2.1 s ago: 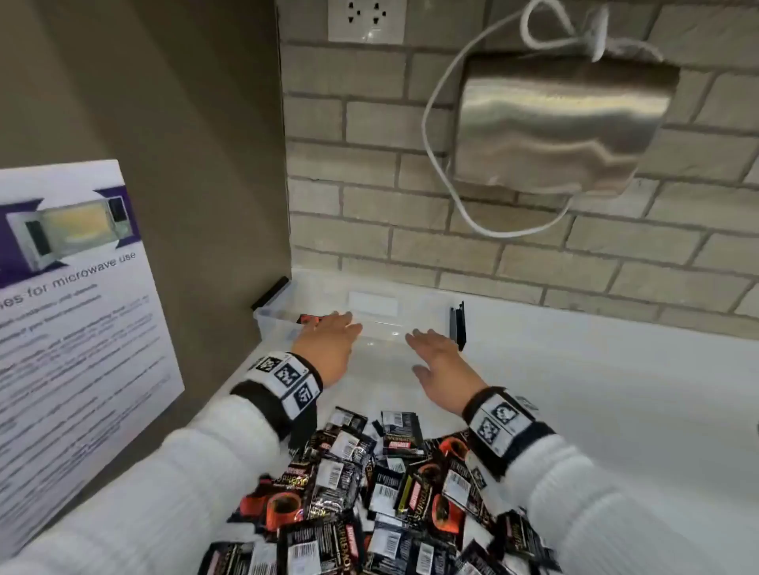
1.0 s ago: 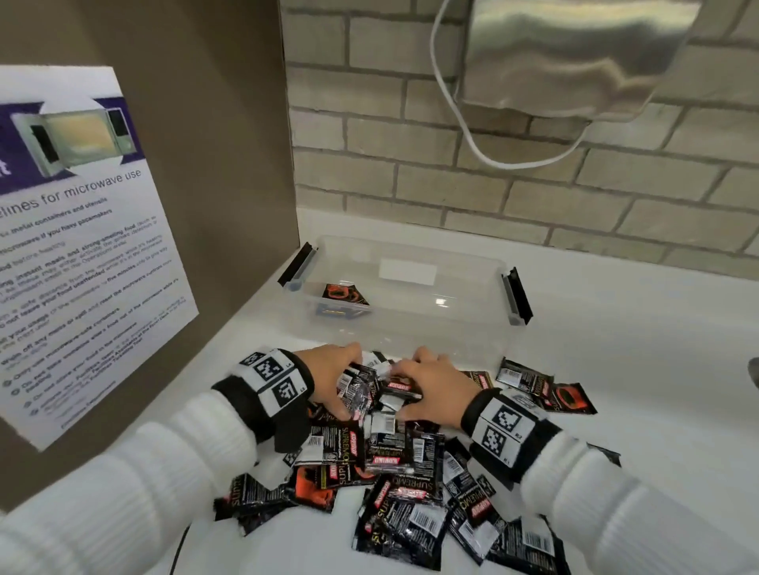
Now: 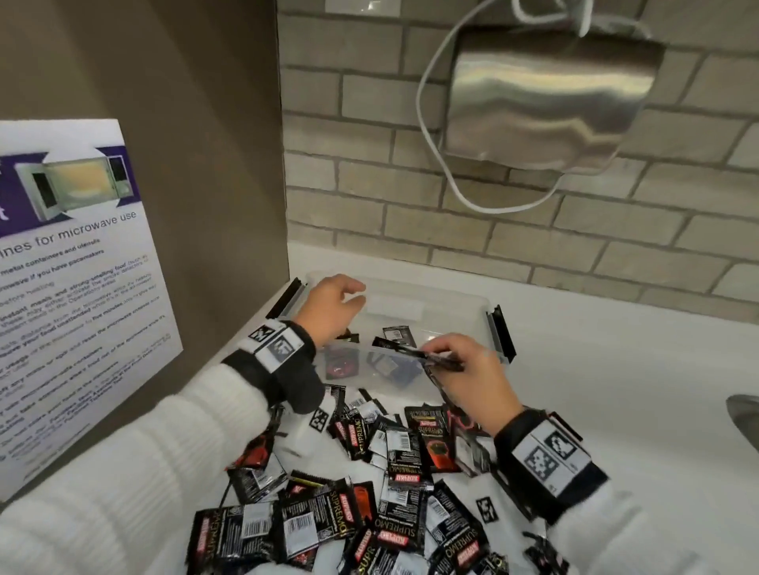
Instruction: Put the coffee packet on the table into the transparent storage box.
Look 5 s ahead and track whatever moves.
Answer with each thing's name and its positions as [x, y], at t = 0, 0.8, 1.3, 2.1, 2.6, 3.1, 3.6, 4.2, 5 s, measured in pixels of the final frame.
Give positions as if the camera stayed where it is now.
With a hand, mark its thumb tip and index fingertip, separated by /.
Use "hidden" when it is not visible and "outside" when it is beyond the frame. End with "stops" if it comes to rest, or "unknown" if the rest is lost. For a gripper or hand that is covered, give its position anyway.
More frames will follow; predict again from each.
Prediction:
few black and orange coffee packets: hidden [337, 414] [354, 370] [374, 294] hidden hidden hidden hidden hidden
bunch of black coffee packets: hidden [378, 437] [396, 381] hidden hidden hidden hidden hidden hidden
bunch of black coffee packets: hidden hidden hidden [377, 417] [352, 421] [348, 422] [391, 328] hidden hidden
bunch of black coffee packets: hidden hidden hidden [292, 420] [292, 420] [296, 429] [312, 426] [327, 305] hidden
few black and orange coffee packets: hidden hidden hidden hidden hidden [328, 483] [328, 483] [338, 476] [341, 364]
black coffee packet with barcode: [232, 536] [232, 536] [232, 536] [232, 536] [232, 536] [232, 536] [232, 536] [232, 536] [261, 535]
left hand: [362, 295]/[366, 285] [335, 435]/[346, 395] [327, 385]/[337, 373] [394, 259]/[379, 263] [326, 407]/[321, 386] [283, 487]/[297, 404] [308, 453]/[299, 411] [330, 307]/[313, 270] [282, 522]/[285, 456]
right hand: [429, 366]/[418, 353] [385, 476]/[368, 399] [388, 374]/[389, 358] [421, 315]/[413, 304] [358, 448]/[347, 391] [358, 443]/[350, 406] [383, 306]/[417, 278] [342, 511]/[337, 440] [364, 365]/[346, 348]

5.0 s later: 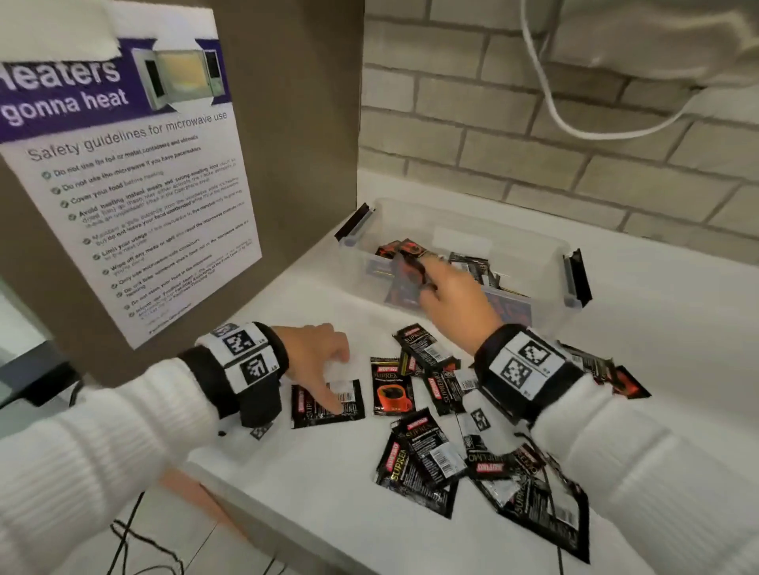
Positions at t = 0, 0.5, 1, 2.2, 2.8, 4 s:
black coffee packet with barcode: [327, 403] [358, 358] [382, 343] hidden hidden hidden
black coffee packet with orange cup: [393, 387] [393, 387] [372, 375] hidden hidden hidden
few black coffee packets: [427, 350] [425, 352] [424, 330] hidden hidden hidden
few black coffee packets with barcodes: [421, 460] [421, 460] [421, 460] [424, 460] [430, 438] hidden
bunch of black coffee packets: hidden hidden hidden [503, 377] [481, 370] [478, 232]
left hand: [341, 409]/[345, 360] [373, 359]/[364, 342] [376, 385]/[380, 334] [437, 428]/[439, 392] [409, 453]/[441, 406] [442, 272]/[440, 280]
right hand: [427, 285]/[411, 268] [403, 336]/[409, 313] [452, 340]/[433, 331] [471, 311]/[478, 310] [492, 379]/[469, 348] [476, 234]/[508, 188]

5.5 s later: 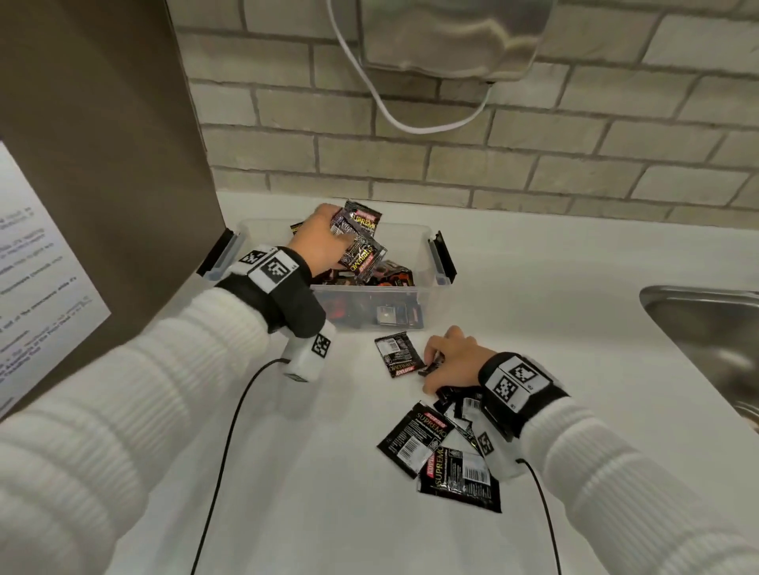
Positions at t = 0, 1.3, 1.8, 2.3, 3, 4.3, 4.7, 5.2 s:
transparent storage box with black latches: [332, 276] [332, 276] [332, 276] [332, 276] [332, 276] [359, 296] [354, 315] [367, 315]
bunch of black and orange coffee packets: [415, 436] [415, 436] [432, 409] [376, 387] [315, 235] hidden hidden hidden
bunch of black and orange coffee packets: hidden [477, 416] [467, 413] [411, 383] [388, 254] hidden hidden hidden
single black coffee packet: hidden hidden hidden hidden [416, 398] [378, 365] [354, 313] hidden
left hand: [356, 234]/[346, 215] [446, 425]/[444, 349] [438, 433]/[439, 381] [379, 410]/[387, 373] [307, 227]/[317, 211] [271, 296]/[275, 283] [276, 315]/[276, 295] [257, 304]/[258, 268]
right hand: [425, 386]/[426, 365] [476, 335]/[490, 315] [456, 430]/[473, 382] [420, 396]/[423, 376] [394, 261]/[393, 262] [378, 360]/[360, 354] [361, 286]/[358, 269] [378, 322]/[343, 315]

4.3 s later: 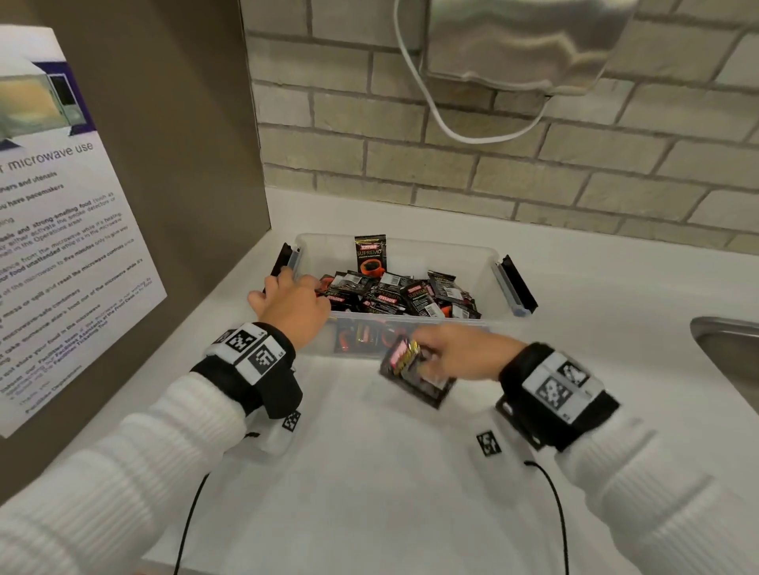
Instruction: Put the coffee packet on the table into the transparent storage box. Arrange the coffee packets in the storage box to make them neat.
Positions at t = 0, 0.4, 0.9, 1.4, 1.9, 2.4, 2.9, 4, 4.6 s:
transparent storage box with black latches: [401, 300] [395, 319] [406, 319] [417, 344] [417, 340] [420, 346] [421, 340] [426, 342] [428, 338]
single black coffee packet: [416, 371] [394, 317] hidden hidden hidden hidden hidden hidden hidden
black coffee packet with orange cup: [371, 256] [371, 256] [371, 256] [364, 292] [384, 276] hidden hidden hidden hidden
left hand: [316, 293]/[319, 280] [320, 311]/[319, 292] [301, 299]/[303, 264] [292, 307]/[302, 261] [298, 290]/[301, 273] [301, 277]/[305, 272] stops
right hand: [417, 365]/[399, 358] [404, 291]/[401, 274] [417, 328]/[382, 318] [372, 281]/[340, 286] [379, 276]/[371, 280] [310, 312]/[319, 310] [413, 327]/[383, 342] [406, 362]/[361, 359] [441, 373]/[426, 379]

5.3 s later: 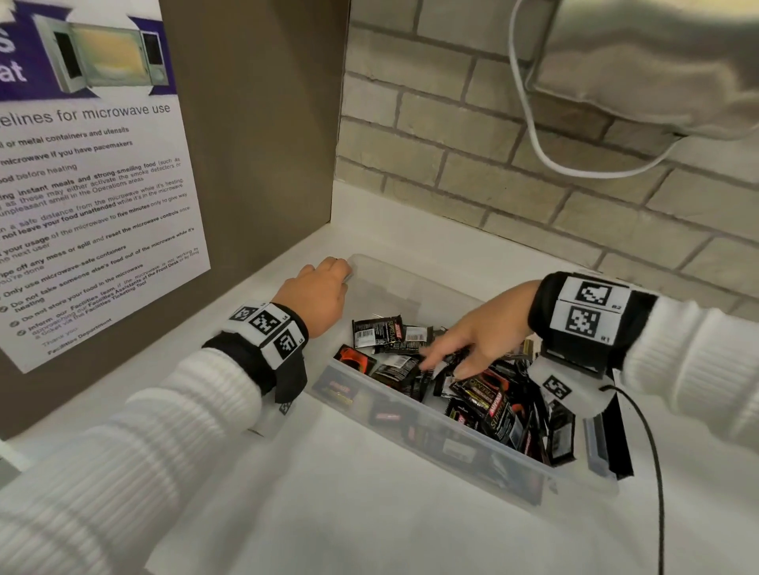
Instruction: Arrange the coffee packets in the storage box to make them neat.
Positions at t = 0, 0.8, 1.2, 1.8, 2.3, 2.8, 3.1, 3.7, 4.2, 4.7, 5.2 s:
bunch of black coffee packets: hidden hidden hidden [396, 379] [388, 345] [530, 371] [518, 385] hidden hidden hidden hidden
right hand: [451, 376]/[417, 368] [394, 313]/[379, 322] [391, 357]/[363, 310] [413, 410]/[371, 356] [395, 361]/[378, 342] [541, 384]/[507, 378] [522, 313]/[463, 336] [418, 388]/[394, 374] [400, 374]/[369, 369] [434, 415]/[388, 390] [404, 324]/[366, 328]

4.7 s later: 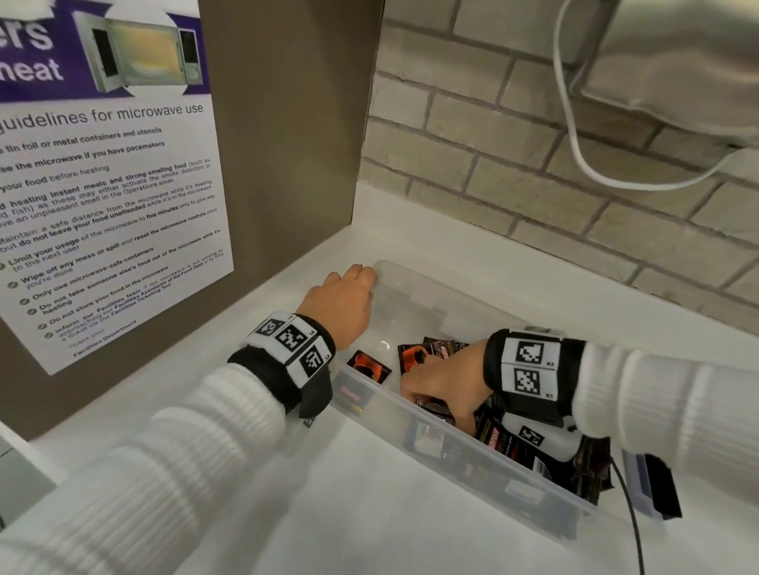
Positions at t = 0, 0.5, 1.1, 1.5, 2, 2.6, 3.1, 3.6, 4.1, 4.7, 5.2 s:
black coffee packet with orange cup: [368, 369] [368, 369] [368, 369] [365, 365] [395, 329] [386, 283] [381, 279] [426, 293] [468, 314] [422, 260] [399, 261]
black coffee packet with orange cup: [417, 358] [417, 358] [455, 364] [430, 366] [430, 366] [422, 362] [420, 345] [449, 302] [468, 299] [439, 248] [411, 252]
black coffee packet with red logo: hidden hidden hidden hidden hidden hidden hidden hidden [548, 259] [502, 206] [494, 315]
left hand: [365, 290]/[371, 281] [365, 290]/[369, 282] [363, 290]/[370, 281] [366, 289]/[371, 280] [381, 265]/[380, 273] [397, 296]/[400, 275] [392, 289]/[397, 269] [417, 230]/[463, 276] [481, 294]/[488, 277] [454, 250]/[465, 235] [409, 249]/[441, 252]
right hand: [460, 434]/[411, 404] [430, 336]/[389, 337] [458, 345]/[434, 356] [369, 375]/[361, 339] [396, 324]/[380, 302] [425, 380]/[437, 352] [438, 360]/[432, 343] [489, 299]/[428, 240] [490, 306]/[454, 206] [484, 219]/[470, 224] [504, 277]/[469, 293]

